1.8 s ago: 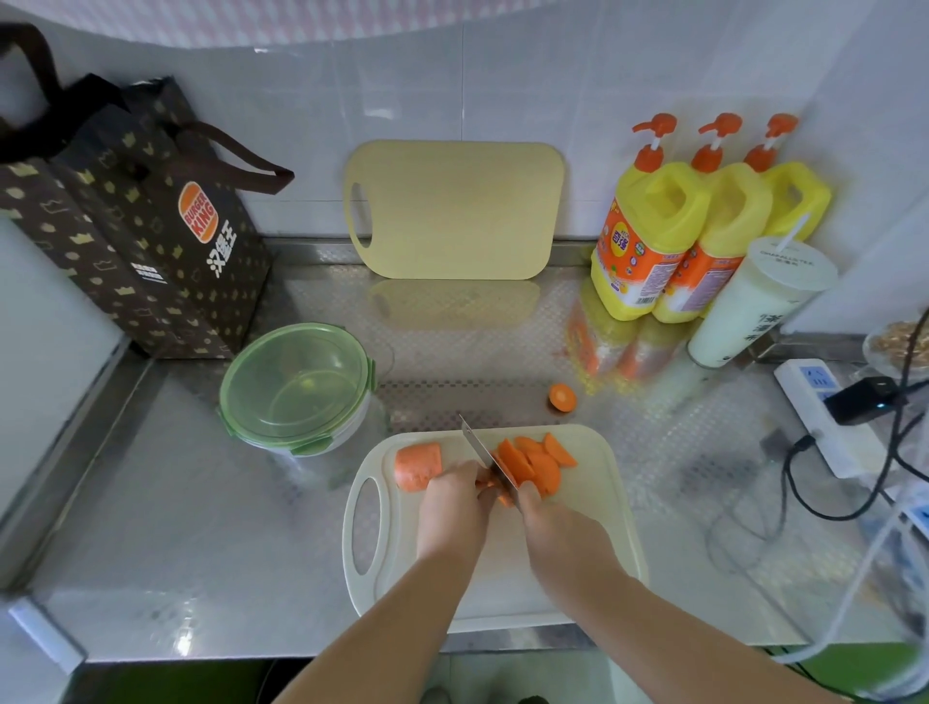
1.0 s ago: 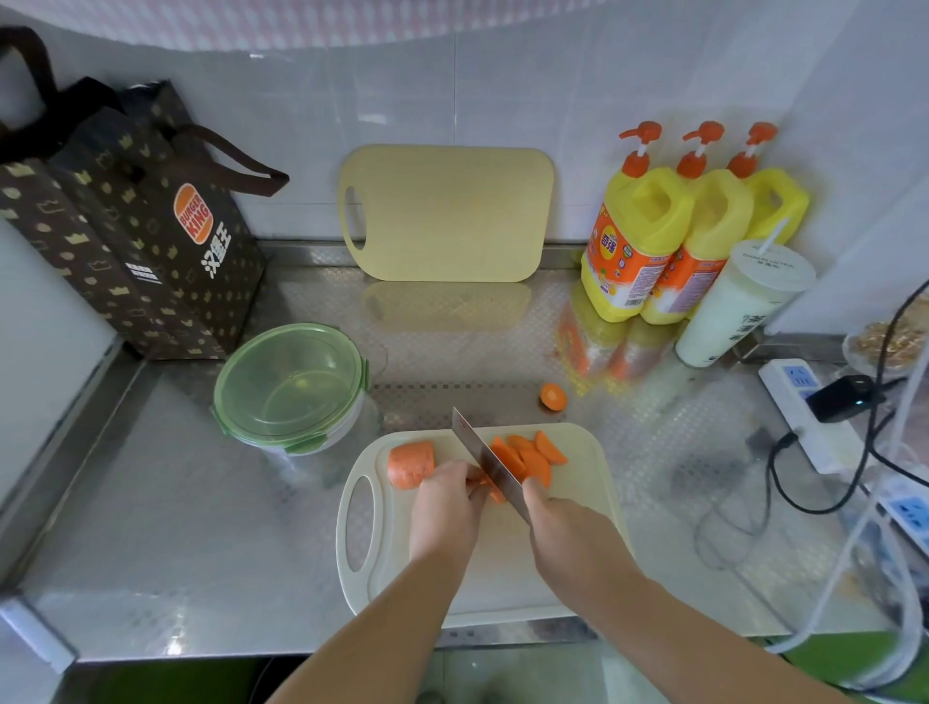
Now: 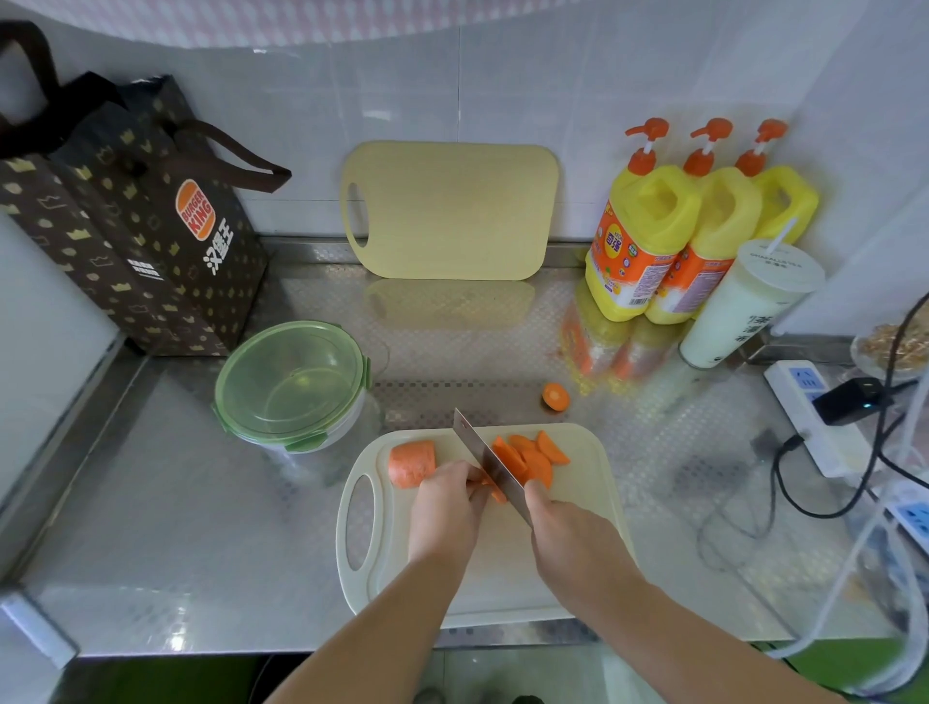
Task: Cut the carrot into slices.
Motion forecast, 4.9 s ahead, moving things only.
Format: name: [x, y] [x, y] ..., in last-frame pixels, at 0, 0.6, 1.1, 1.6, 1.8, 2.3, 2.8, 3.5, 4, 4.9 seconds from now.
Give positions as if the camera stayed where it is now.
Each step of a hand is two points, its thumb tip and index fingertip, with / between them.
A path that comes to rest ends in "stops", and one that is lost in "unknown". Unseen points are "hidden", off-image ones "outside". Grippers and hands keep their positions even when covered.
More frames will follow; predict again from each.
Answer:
steel kitchen knife: [492, 464] [485, 461] [486, 459] [501, 449] [518, 432] [507, 490] [511, 479] [473, 487] [473, 479] [476, 490]
small carrot piece: [488, 483] [487, 483] [487, 483] [499, 480] [502, 477] [514, 468] stops
thick carrot chunk: [412, 463] [412, 463] [412, 463] [412, 463] [412, 463] [417, 462] [451, 511] [461, 509] stops
left hand: [483, 484]/[496, 488] [484, 480]/[490, 484] [480, 483]/[489, 480] [492, 491]/[495, 478] [491, 484]/[494, 470] [430, 466]/[416, 432] [462, 518]/[450, 480] [479, 510]/[469, 493] [472, 507]/[465, 495] [467, 509]/[465, 493]
right hand: [545, 516]/[526, 499] [538, 516]/[518, 492] [524, 513]/[512, 490] [556, 501]/[536, 481] [557, 477]/[550, 460] [552, 524]/[535, 500] [549, 517]/[538, 506] [535, 544]/[502, 492] [537, 535]/[502, 478] [529, 535]/[507, 493]

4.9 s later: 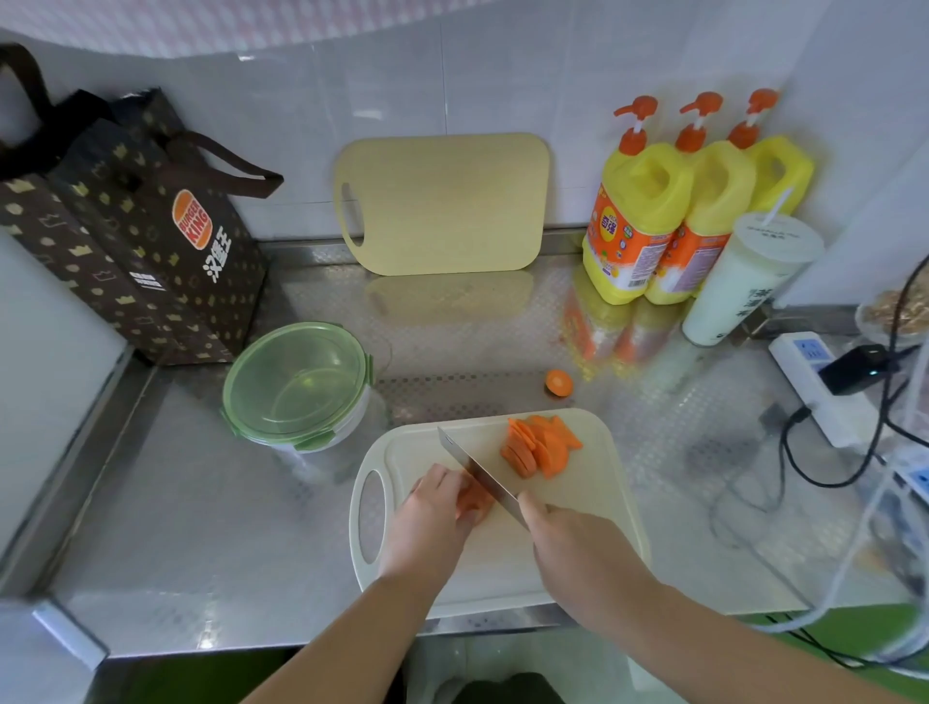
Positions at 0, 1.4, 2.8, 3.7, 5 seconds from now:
right hand: [538, 519]/[514, 479] [524, 534]/[505, 482] [525, 524]/[504, 481] [516, 526]/[502, 489] [521, 521]/[509, 500]

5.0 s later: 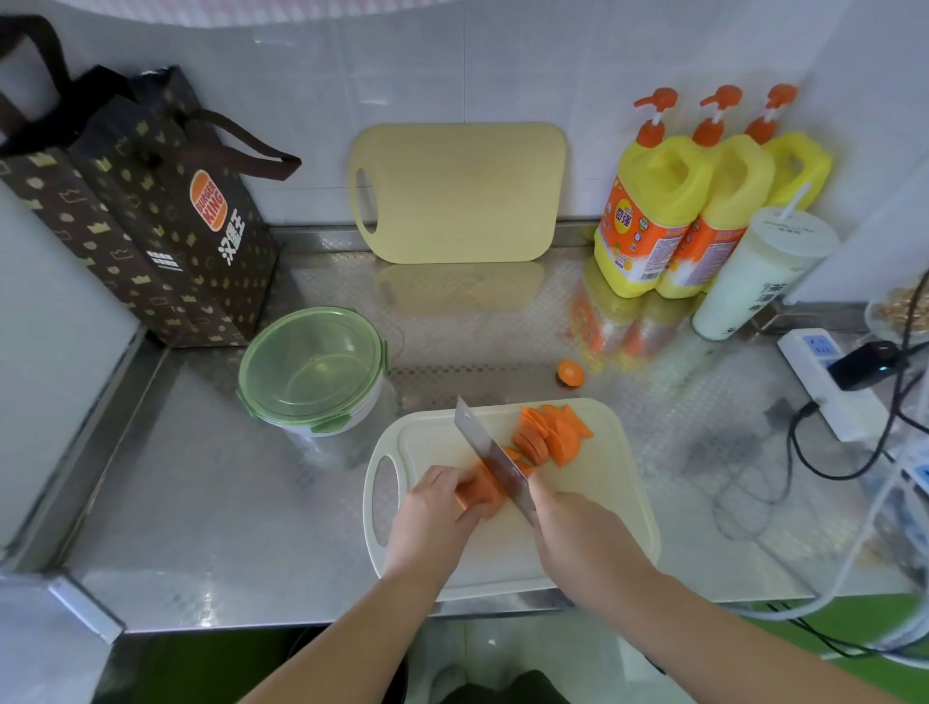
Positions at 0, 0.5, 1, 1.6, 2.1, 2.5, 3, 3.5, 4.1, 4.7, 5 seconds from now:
steel kitchen knife: [495, 459] [485, 468] [477, 462] [485, 467] [476, 466] [488, 467] [483, 470] [473, 466] [490, 462] [476, 475] [473, 472]
right hand: [537, 506]/[524, 485] [529, 521]/[515, 467] [518, 515]/[506, 478] [534, 528]/[518, 479] [531, 535]/[511, 479] [525, 505]/[520, 501] [543, 518]/[516, 471] [536, 535]/[508, 485] [538, 505]/[526, 492] [542, 535]/[515, 493] [543, 531]/[516, 491]

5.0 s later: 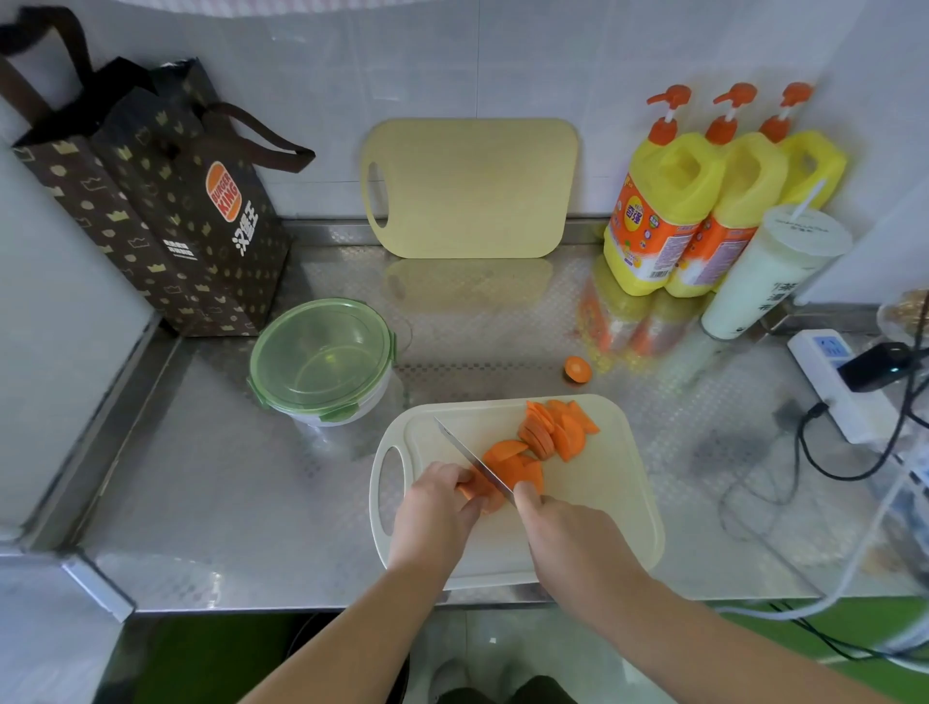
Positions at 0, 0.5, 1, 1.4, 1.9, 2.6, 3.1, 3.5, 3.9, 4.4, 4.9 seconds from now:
steel kitchen knife: [479, 463] [476, 460] [498, 448] [485, 468] [476, 462] [485, 465] [477, 467] [482, 463] [484, 460] [478, 470] [476, 466]
left hand: [482, 487]/[475, 470] [479, 485]/[475, 466] [480, 493]/[479, 472] [486, 493]/[487, 495] [477, 487]/[474, 472] [480, 490]/[484, 487] [477, 486]/[472, 475] [477, 488]/[474, 477] [476, 492]/[482, 483] [477, 489]/[474, 481] [475, 486]/[471, 474]
right hand: [548, 524]/[521, 483] [528, 524]/[506, 471] [538, 489]/[533, 486] [547, 517]/[520, 475] [529, 518]/[505, 474] [551, 513]/[521, 472] [537, 523]/[510, 474] [528, 514]/[515, 484] [542, 503]/[520, 462] [540, 537]/[520, 479] [534, 524]/[509, 482]

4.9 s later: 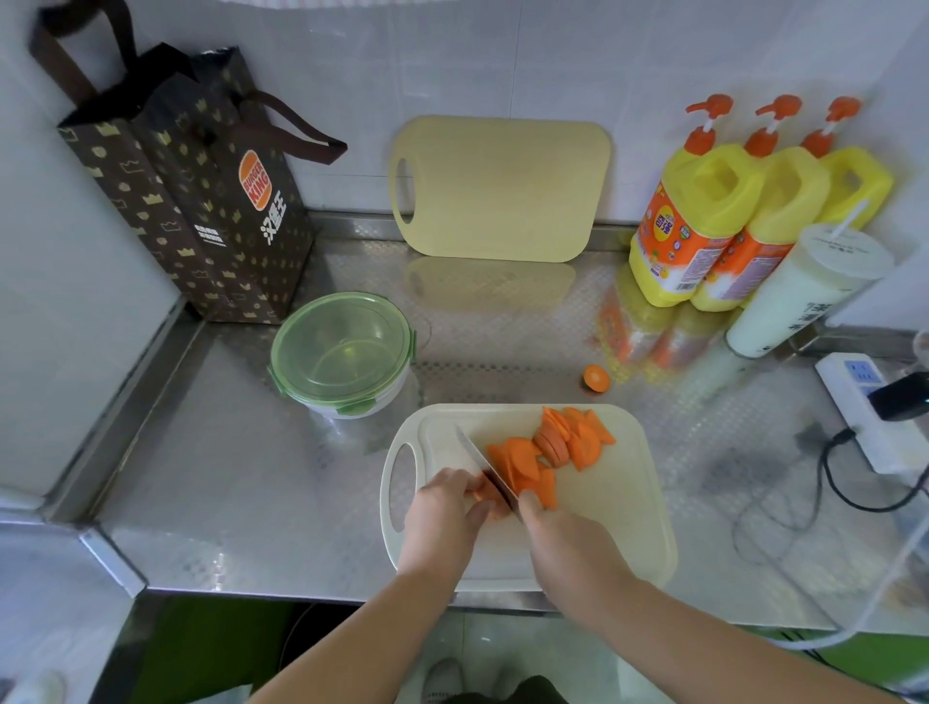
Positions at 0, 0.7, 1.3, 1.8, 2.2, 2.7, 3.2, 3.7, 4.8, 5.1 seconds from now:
steel kitchen knife: [489, 469] [493, 477] [489, 475] [493, 472] [492, 476] [488, 474] [486, 477] [500, 450] [480, 470] [491, 458]
left hand: [487, 489]/[484, 476] [491, 496]/[492, 492] [485, 491]/[484, 482] [487, 494]/[485, 484] [486, 497]/[493, 494] [485, 500]/[496, 501] [480, 493]/[483, 485] [484, 497]/[487, 486] [480, 493]/[478, 485] [484, 499]/[486, 492]
right hand: [545, 532]/[521, 487] [551, 543]/[535, 493] [544, 553]/[529, 503] [546, 528]/[529, 492] [554, 535]/[533, 495] [554, 543]/[531, 491] [537, 544]/[524, 490] [544, 497]/[534, 475] [541, 534]/[515, 482] [545, 508]/[532, 482]

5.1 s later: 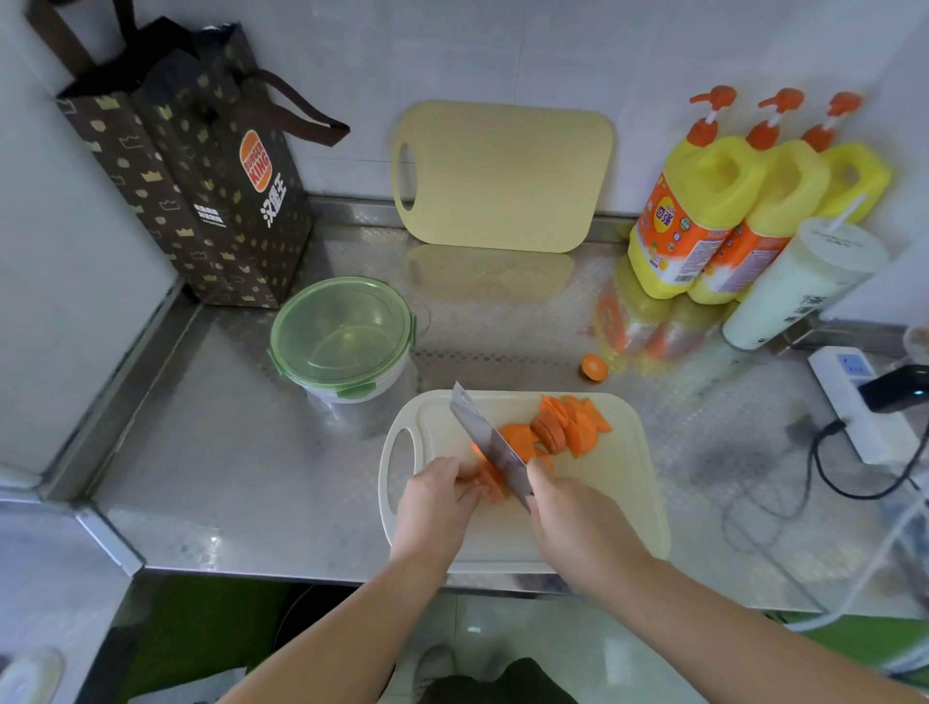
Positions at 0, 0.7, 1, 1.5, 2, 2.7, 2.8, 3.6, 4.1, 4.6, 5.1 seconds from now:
steel kitchen knife: [491, 443] [485, 460] [480, 459] [495, 449] [484, 463] [472, 457] [471, 458] [476, 458] [474, 458] [476, 457] [488, 464]
right hand: [543, 492]/[531, 467] [543, 523]/[525, 471] [538, 518]/[516, 467] [543, 499]/[534, 478] [546, 511]/[521, 460] [531, 526]/[514, 468] [533, 527]/[510, 467] [538, 502]/[514, 455] [520, 513]/[514, 467] [536, 502]/[513, 462] [530, 524]/[522, 473]

